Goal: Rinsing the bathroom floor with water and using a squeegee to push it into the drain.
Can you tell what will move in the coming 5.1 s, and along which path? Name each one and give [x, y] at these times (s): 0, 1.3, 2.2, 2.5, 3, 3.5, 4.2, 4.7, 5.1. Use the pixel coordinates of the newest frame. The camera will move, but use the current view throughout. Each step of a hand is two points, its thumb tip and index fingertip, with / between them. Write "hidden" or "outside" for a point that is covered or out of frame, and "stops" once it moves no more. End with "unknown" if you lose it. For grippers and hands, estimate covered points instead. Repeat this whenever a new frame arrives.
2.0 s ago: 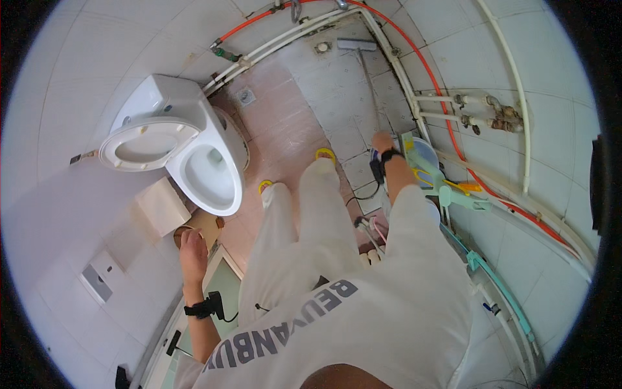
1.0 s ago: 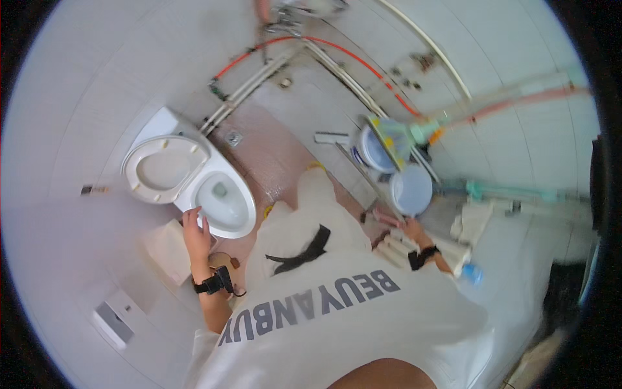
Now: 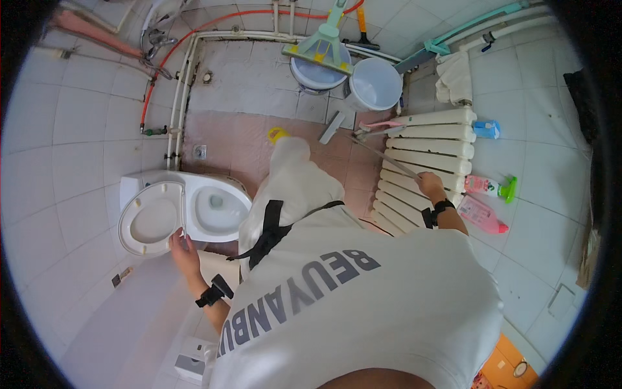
long-handled floor squeegee: [369, 148] [349, 149] hidden hidden hidden hidden hidden hidden hidden
white handheld shower head with metal hose: hidden hidden [153, 11] [153, 11] [153, 11] [156, 11] [154, 3] outside outside
left hand: [186, 234]/[180, 226] [203, 243]/[199, 238] [142, 264]/[132, 265] [139, 251]/[130, 252] [160, 237]/[149, 234] [155, 246]/[145, 243] [150, 262]/[139, 259] [118, 158]/[110, 150] [174, 80]/[172, 59]
right hand: [416, 177]/[419, 176] [371, 157]/[368, 154] unknown

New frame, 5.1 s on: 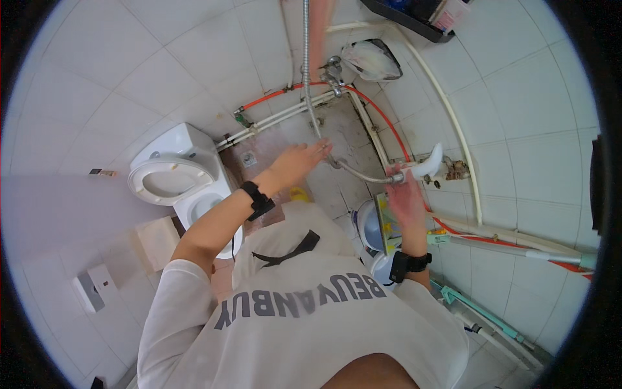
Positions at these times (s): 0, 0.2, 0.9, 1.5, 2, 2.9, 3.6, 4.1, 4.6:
white handheld shower head with metal hose: [424, 167] [461, 183] [505, 221] [490, 201] [471, 190] [436, 134] [430, 149] [422, 175] [395, 206]
left hand: [306, 163]/[325, 147] [297, 156]/[307, 146] [240, 126]/[245, 115] [248, 107]/[253, 89] [200, 10]/outside outside outside [170, 63]/[164, 50] [113, 266]/[107, 257]
right hand: [410, 171]/[402, 165] [445, 185]/[438, 176] [496, 214]/[492, 204] [469, 201]/[467, 194] [429, 204]/[432, 198] [397, 161]/[396, 160] [395, 162]/[394, 157] [386, 178]/[389, 175] [354, 214]/[359, 207]

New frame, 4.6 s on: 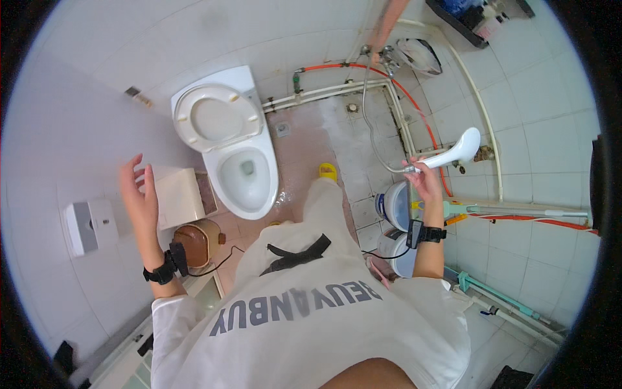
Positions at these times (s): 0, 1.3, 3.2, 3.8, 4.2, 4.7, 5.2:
white handheld shower head with metal hose: [453, 155] [186, 167] [211, 252] [219, 242] [221, 244] [221, 243] [198, 247]
left hand: [147, 163]/[140, 152] [158, 344]/[151, 342] [178, 350]/[170, 348] stops
right hand: [416, 162]/[420, 157] [220, 178]/[216, 172] [217, 224]/[218, 225] [227, 215]/[228, 215] [229, 217]/[229, 218] [230, 215]/[231, 216] [206, 217]/[206, 217]

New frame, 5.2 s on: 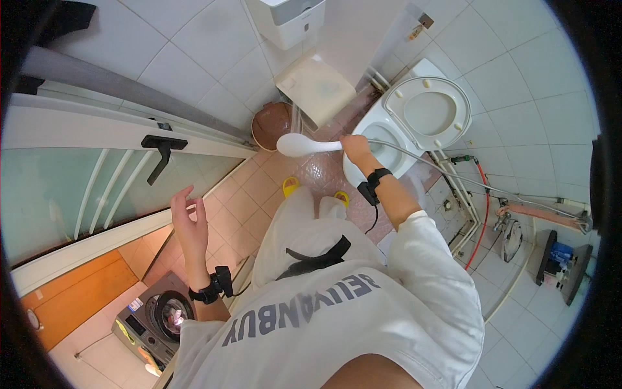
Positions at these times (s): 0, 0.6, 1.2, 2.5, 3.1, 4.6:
white handheld shower head with metal hose: [306, 146] [313, 132] [331, 149] [340, 153] stops
left hand: [199, 198]/[192, 186] [200, 197]/[193, 185] [205, 191]/[199, 180] [209, 197]/[203, 185] [211, 195]/[205, 184] [227, 189]/[223, 178]
right hand: [347, 143]/[345, 142] [353, 135]/[350, 134] [368, 157]/[365, 157] [375, 165]/[372, 162] [375, 166]/[372, 163] [378, 166]/[376, 166]

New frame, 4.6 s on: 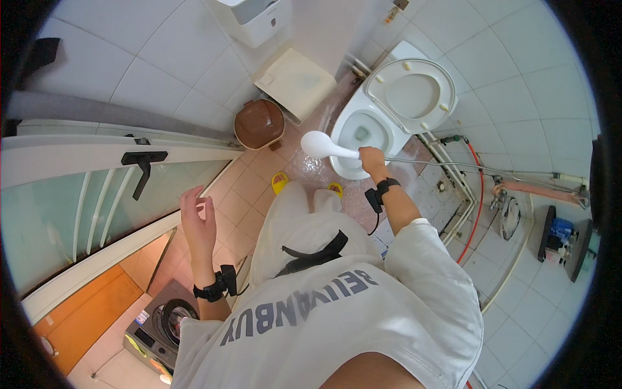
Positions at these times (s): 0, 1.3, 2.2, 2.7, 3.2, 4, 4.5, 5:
white handheld shower head with metal hose: [327, 148] [292, 193] [302, 176] [301, 174] [304, 173] [310, 162] [311, 164] [322, 165]
left hand: [208, 197]/[204, 186] [196, 171]/[198, 157] [196, 189]/[196, 177] [196, 191]/[197, 180] [197, 196]/[196, 183] [195, 199]/[194, 185] [197, 201]/[195, 187] [200, 201]/[198, 188]
right hand: [364, 155]/[362, 154] [327, 201]/[326, 200] [340, 185]/[339, 185] [339, 185]/[337, 185] [341, 186]/[340, 184] [347, 177]/[347, 175] [348, 178]/[348, 177] [357, 182]/[357, 182]

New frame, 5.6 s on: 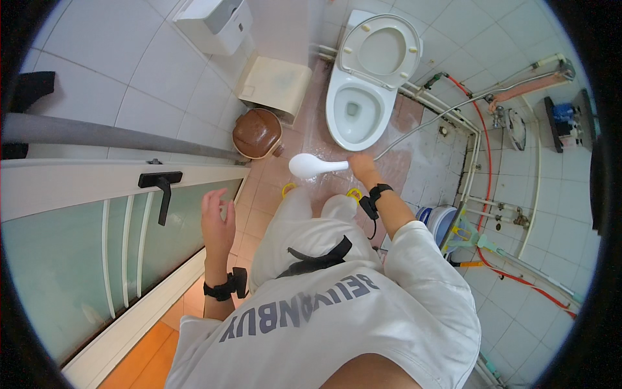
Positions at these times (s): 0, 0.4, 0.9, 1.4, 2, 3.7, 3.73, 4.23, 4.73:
white handheld shower head with metal hose: [316, 166] [322, 171] [349, 175] [441, 157] [493, 239] [496, 249] stops
left hand: [231, 202]/[226, 189] [231, 204]/[225, 190] [241, 196]/[238, 184] [267, 175]/[267, 164] [316, 147]/[316, 136] [334, 134]/[336, 125] stops
right hand: [353, 159]/[352, 160] [357, 168]/[356, 168] [383, 184]/[379, 180] [421, 184]/[424, 183] [481, 221]/[480, 219] [490, 224]/[491, 224] stops

